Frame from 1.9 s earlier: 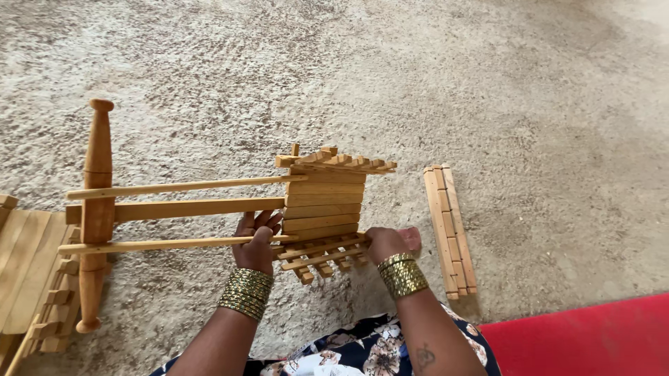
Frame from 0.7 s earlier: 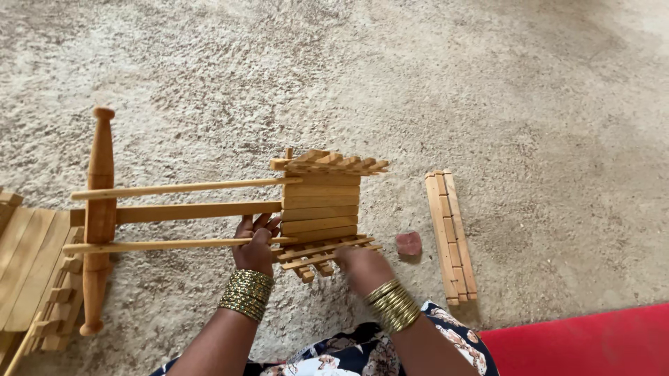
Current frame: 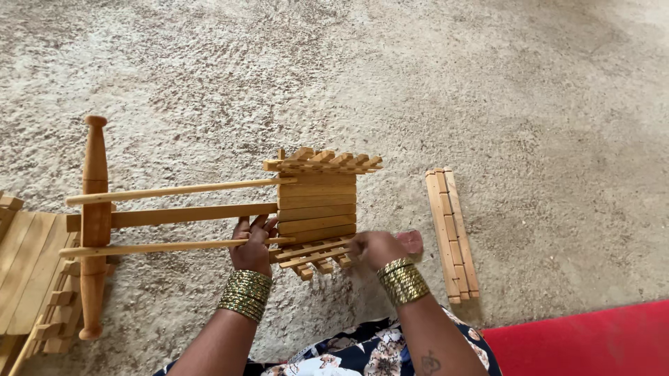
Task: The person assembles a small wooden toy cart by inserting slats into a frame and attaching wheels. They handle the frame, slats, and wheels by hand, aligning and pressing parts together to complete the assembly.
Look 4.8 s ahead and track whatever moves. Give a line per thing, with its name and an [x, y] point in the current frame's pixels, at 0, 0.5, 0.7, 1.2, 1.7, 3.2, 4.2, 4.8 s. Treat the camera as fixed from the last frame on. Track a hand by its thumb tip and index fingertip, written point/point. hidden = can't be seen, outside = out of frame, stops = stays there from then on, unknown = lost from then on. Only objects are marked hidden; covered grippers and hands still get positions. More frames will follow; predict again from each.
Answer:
wooden toy cart frame: [292, 210] [299, 208] [299, 210] [314, 206] [310, 203] [325, 199] [316, 206] [298, 211]
small folded sandpaper piece: [353, 248] [315, 217] [329, 212] [294, 226] hidden hidden [359, 187] [359, 186]
left hand: [260, 227]/[252, 205] [271, 231]/[255, 208] [272, 233]/[256, 206] [287, 238]/[276, 204] [295, 236]/[286, 204] [303, 231]/[297, 199] [290, 232]/[280, 202] [271, 236]/[259, 207]
right hand: [356, 246]/[351, 249] [318, 229]/[313, 221] [335, 221]/[330, 215] [301, 232]/[299, 221] [309, 219]/[310, 216] [323, 232]/[318, 220] [363, 194]/[355, 187] [361, 200]/[356, 186]

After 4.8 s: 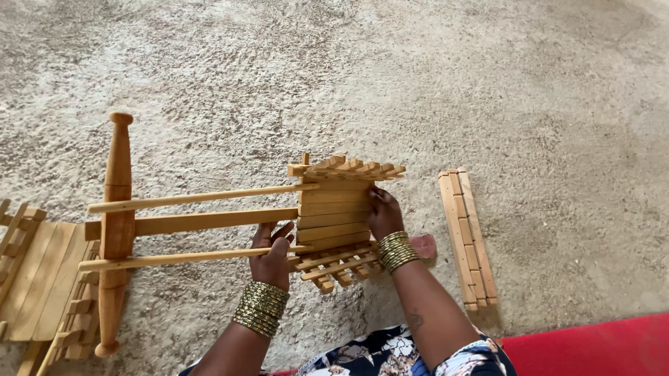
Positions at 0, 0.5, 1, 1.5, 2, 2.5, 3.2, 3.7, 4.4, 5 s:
small folded sandpaper piece: [371, 189] [320, 193] [341, 195] [362, 196] [373, 200] [373, 212] [373, 228] [375, 226] [362, 242] [341, 247]
right hand: [373, 203]/[367, 189] [328, 211]/[320, 201] [328, 211]/[328, 202] [361, 202]/[359, 194] [373, 208]/[370, 200] [323, 223]/[321, 216] [377, 225]/[373, 221] [378, 230]/[374, 223] [360, 246]/[359, 242] [352, 245]/[340, 247]

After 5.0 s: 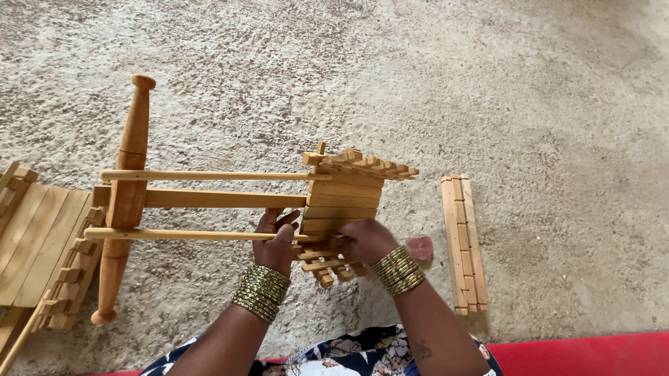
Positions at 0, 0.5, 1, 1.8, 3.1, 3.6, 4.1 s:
wooden toy cart frame: [318, 206] [315, 206] [315, 205] [297, 206] [276, 214] [282, 218] [288, 218]
small folded sandpaper piece: [337, 241] [318, 244] [337, 247] [363, 244] [336, 247] hidden hidden
left hand: [289, 228]/[278, 197] [287, 228]/[276, 196] [287, 226]/[275, 196] [270, 223]/[261, 212] [269, 230]/[268, 245] [282, 235]/[287, 243] [307, 272]/[251, 242]
right hand: [347, 240]/[335, 240] [320, 245]/[317, 241] [346, 251]/[339, 253] [367, 245]/[358, 238] [338, 256]/[341, 246] [323, 254]/[324, 255] [339, 250]/[349, 238]

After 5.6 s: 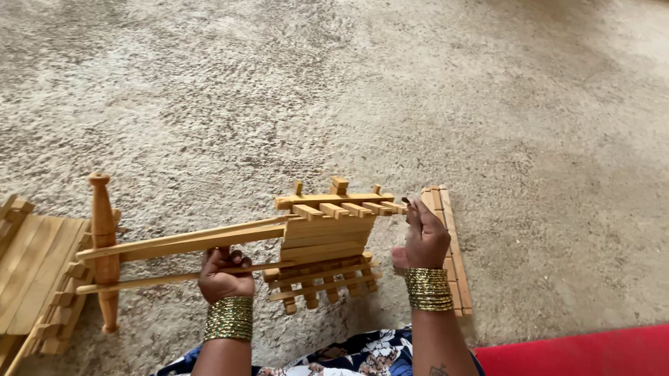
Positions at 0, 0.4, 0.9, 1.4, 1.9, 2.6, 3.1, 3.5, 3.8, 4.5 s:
wooden toy cart frame: [297, 238] [300, 253] [308, 254] [310, 253] [311, 252] [311, 251] [321, 247] [317, 247] [313, 244] [313, 242]
small folded sandpaper piece: [407, 203] [384, 230] [400, 233] [390, 247] [345, 239] [322, 254] [362, 241] [367, 245] [368, 239] [397, 239]
left hand: [214, 249]/[213, 239] [216, 238]/[224, 243] [225, 238]/[233, 232] [228, 239]/[235, 234] [228, 237]/[237, 232] [236, 233]/[242, 231] [253, 226]/[265, 223] [246, 229]/[256, 228] [233, 228]/[246, 229] [231, 229]/[242, 233]
right hand: [411, 208]/[413, 199] [401, 239]/[389, 231] [403, 238]/[400, 230] [390, 253]/[395, 259] [348, 252]/[346, 248] [331, 256]/[327, 255] [370, 241]/[364, 234] [370, 243]/[371, 243] [372, 240]/[368, 238] [401, 237]/[398, 236]

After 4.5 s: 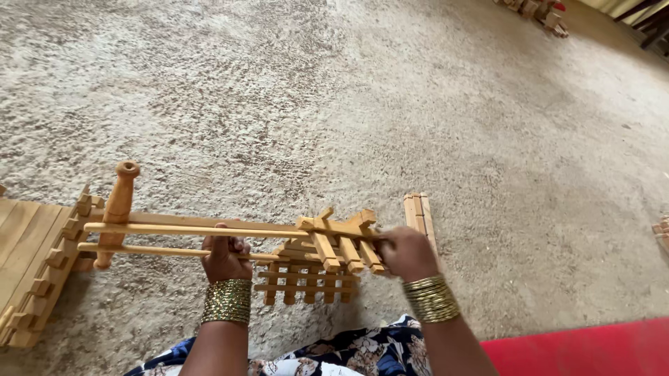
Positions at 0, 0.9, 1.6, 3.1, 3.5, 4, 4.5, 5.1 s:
small folded sandpaper piece: [380, 241] [393, 237] [366, 236] [390, 240] [362, 250] [367, 261] [367, 266] [365, 249]
left hand: [218, 225]/[228, 229] [210, 228]/[220, 232] [204, 226]/[217, 230] [215, 225]/[227, 225] [206, 226]/[220, 228] [210, 226]/[225, 228] [214, 225]/[227, 230] [217, 227]/[223, 224]
right hand: [384, 240]/[381, 238] [397, 238]/[401, 223] [376, 242]/[362, 231] [392, 242]/[391, 235] [369, 254]/[357, 245] [373, 263]/[360, 265] [376, 268]/[363, 265] [371, 252]/[361, 247]

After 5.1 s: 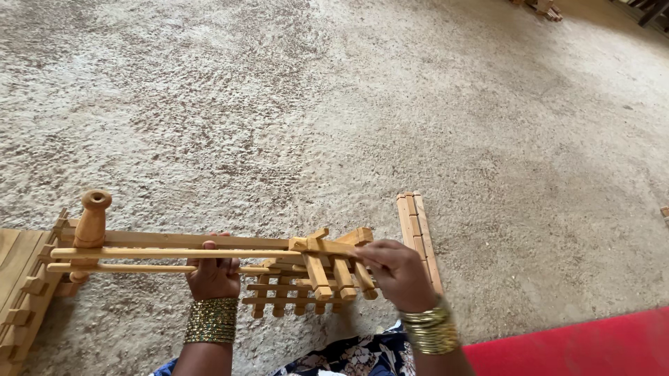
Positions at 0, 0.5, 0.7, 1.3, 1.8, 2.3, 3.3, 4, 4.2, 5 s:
wooden toy cart frame: [286, 258] [286, 257] [285, 256] [286, 255] [287, 258] [285, 256] [275, 256] [274, 256] [273, 252] [271, 249]
small folded sandpaper piece: [358, 254] [345, 258] [339, 260] [339, 257] [320, 256] [316, 252] [359, 248] [351, 263] [347, 255] [361, 242]
left hand: [206, 241]/[213, 238] [205, 239]/[219, 239] [203, 241]/[212, 241] [202, 240]/[216, 240] [208, 240]/[216, 239] [204, 239]/[218, 239] [189, 241]/[201, 244] [197, 240]/[203, 242] [192, 241]/[198, 243] [192, 238]/[195, 249]
right hand: [364, 257]/[353, 252] [352, 269]/[337, 267] [350, 266]/[336, 257] [347, 264]/[337, 258] [332, 260]/[321, 254] [325, 260]/[316, 253] [372, 250]/[356, 245] [365, 265]/[347, 265] [368, 260]/[344, 253] [370, 263]/[359, 239]

